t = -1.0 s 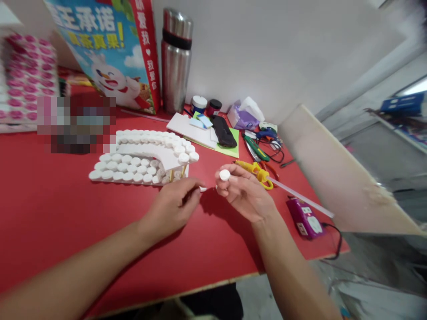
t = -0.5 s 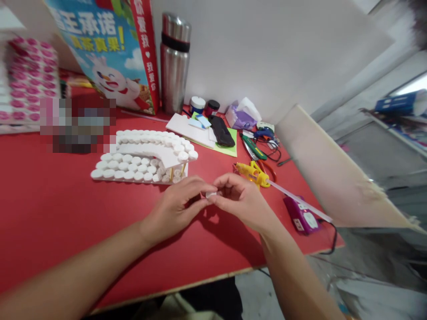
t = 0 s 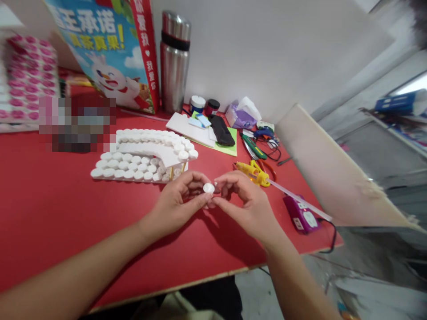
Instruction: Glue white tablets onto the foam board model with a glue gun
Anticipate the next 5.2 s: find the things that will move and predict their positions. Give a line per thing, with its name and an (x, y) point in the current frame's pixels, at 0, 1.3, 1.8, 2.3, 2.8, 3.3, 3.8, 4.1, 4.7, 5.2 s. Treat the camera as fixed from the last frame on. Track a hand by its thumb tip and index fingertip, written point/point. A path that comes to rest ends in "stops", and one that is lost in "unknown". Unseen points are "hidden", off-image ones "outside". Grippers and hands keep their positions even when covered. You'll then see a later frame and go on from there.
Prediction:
yellow hot glue gun: (256, 172) (256, 172) (256, 172) (256, 172) (256, 172) (256, 172) (256, 172) (256, 172) (252, 174) (260, 197)
round white tablet: (209, 188) (211, 191) (210, 191) (214, 190) (209, 191) (211, 194) (215, 198) (209, 193) (207, 189) (205, 185)
left hand: (214, 194)/(209, 188) (214, 195)/(216, 191) (213, 191)/(210, 187) (215, 196)/(214, 188) (214, 194)/(210, 190) (216, 194)/(215, 193) (220, 198)/(217, 198) (212, 191)/(215, 187) (209, 189)/(211, 186) (207, 188)/(206, 183)
right hand: (216, 197)/(215, 184) (213, 198)/(205, 186) (215, 198)/(206, 183) (213, 196)/(215, 188) (211, 196)/(210, 192) (215, 198)/(210, 190) (229, 204)/(227, 201) (254, 200)/(260, 201) (242, 178)/(243, 176) (250, 201)/(246, 214)

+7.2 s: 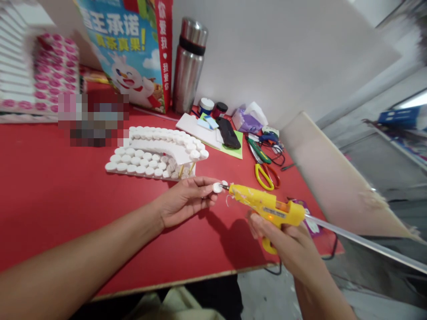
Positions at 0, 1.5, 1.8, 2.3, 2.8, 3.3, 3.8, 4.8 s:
yellow hot glue gun: (270, 208) (262, 177) stops
round white tablet: (218, 188) (218, 188) (218, 193) (230, 224) (226, 228) (231, 174) (199, 169) (196, 170)
left hand: (218, 190)/(219, 184) (217, 189)/(221, 183) (221, 192)/(223, 186) (228, 229)/(237, 196) (228, 233)/(240, 200) (230, 247)/(225, 250) (227, 241)/(216, 241) (225, 237)/(215, 238)
right hand: (252, 212)/(260, 236) (250, 180)/(251, 177) (260, 195)/(264, 187) (239, 230)/(228, 215) (232, 234)/(223, 229) (229, 177)/(231, 174) (201, 173)/(199, 169) (201, 169)/(196, 168)

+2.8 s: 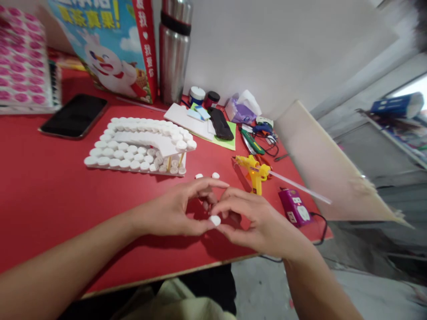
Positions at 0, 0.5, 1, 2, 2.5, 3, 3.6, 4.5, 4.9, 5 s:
round white tablet: (215, 220) (222, 165) (189, 161) (186, 162) (185, 163) stops
left hand: (216, 224)/(230, 190) (219, 239)/(215, 242) (217, 233)/(206, 233) (215, 228)/(205, 231) (214, 225)/(204, 229) (133, 123)/(141, 139) (164, 165)/(166, 174) (167, 164)/(165, 175) stops
right hand: (221, 226)/(212, 221) (219, 168)/(222, 165) (191, 165)/(189, 162) (191, 161)/(186, 160) (190, 164)/(183, 161) (190, 165)/(183, 163) (187, 167)/(183, 164) (190, 166)/(180, 160) (187, 165)/(181, 165) (186, 166)/(181, 166)

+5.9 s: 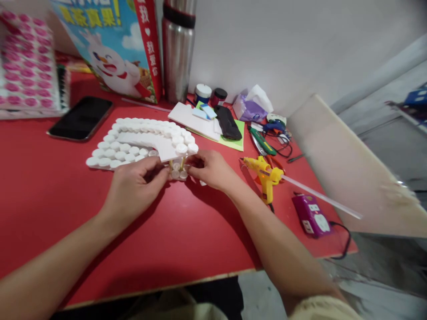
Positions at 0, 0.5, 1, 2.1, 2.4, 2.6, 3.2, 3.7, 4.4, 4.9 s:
foam board model covered in white tablets: (145, 147) (145, 147) (145, 147) (145, 147) (145, 149) (145, 150) (157, 156) (156, 151) (154, 148) (154, 148)
left hand: (165, 168)/(160, 181) (164, 169)/(166, 176) (165, 170)/(165, 179) (135, 173)/(136, 174) (120, 188)/(121, 184) (120, 186)/(121, 179) (122, 175)/(128, 161) (117, 155)/(122, 141) (157, 222)/(167, 219) (204, 187)/(206, 171)
right hand: (190, 169)/(186, 168) (195, 162)/(192, 163) (189, 168)/(185, 168) (203, 147)/(195, 141) (196, 143)/(186, 139) (192, 143)/(182, 141) (198, 155)/(198, 165) (194, 159)/(191, 169) (260, 203)/(252, 204) (264, 185)/(267, 177)

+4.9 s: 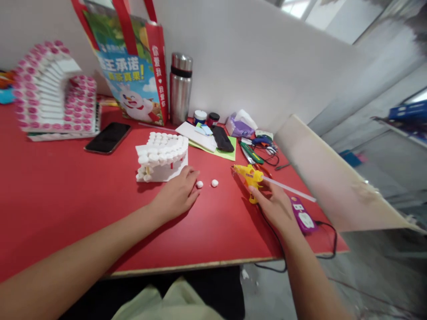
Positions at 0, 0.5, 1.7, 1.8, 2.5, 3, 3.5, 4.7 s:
yellow hot glue gun: (252, 176) (251, 175) (235, 174) (232, 178) (234, 176) (226, 171) (224, 169) (227, 187)
round white tablet: (199, 184) (200, 185) (196, 173) (194, 174) (197, 178) (201, 183) (200, 180) (198, 175)
left hand: (199, 187)/(201, 175) (202, 185)/(203, 190) (201, 178)/(196, 171) (201, 178)/(193, 172) (200, 182)/(198, 180) (202, 186)/(205, 185) (205, 185)/(204, 181) (200, 176)/(201, 171)
right hand: (250, 186)/(255, 180) (242, 181)/(247, 189) (228, 181)/(222, 187) (226, 185)/(220, 191) (228, 183)/(223, 190) (210, 179)/(214, 180) (212, 175)/(212, 179) (220, 194)/(225, 211)

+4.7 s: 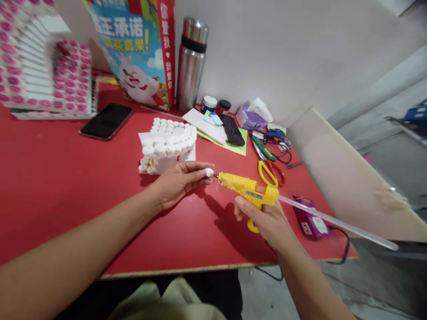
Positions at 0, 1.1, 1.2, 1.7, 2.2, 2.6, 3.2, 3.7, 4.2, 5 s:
yellow hot glue gun: (251, 191) (251, 191) (252, 191) (256, 188) (264, 176) (260, 177) stops
round white tablet: (209, 172) (209, 170) (209, 170) (210, 171) (210, 172) (214, 180) (218, 198) (215, 221) (214, 223) hidden
left hand: (212, 172)/(213, 167) (207, 172)/(209, 166) (207, 172)/(208, 166) (207, 173)/(211, 168) (213, 175)/(211, 169) (220, 184)/(218, 173) (219, 204)/(229, 180) (213, 225)/(234, 189) (211, 223)/(233, 189) (118, 124)/(111, 136)
right hand: (235, 196)/(239, 213) (235, 195)/(241, 214) (234, 194)/(241, 214) (239, 193)/(245, 213) (251, 179)/(251, 177) (250, 182)/(251, 179) (272, 220)/(274, 212) (220, 227)/(206, 213) (215, 226)/(211, 222) (168, 162)/(170, 166)

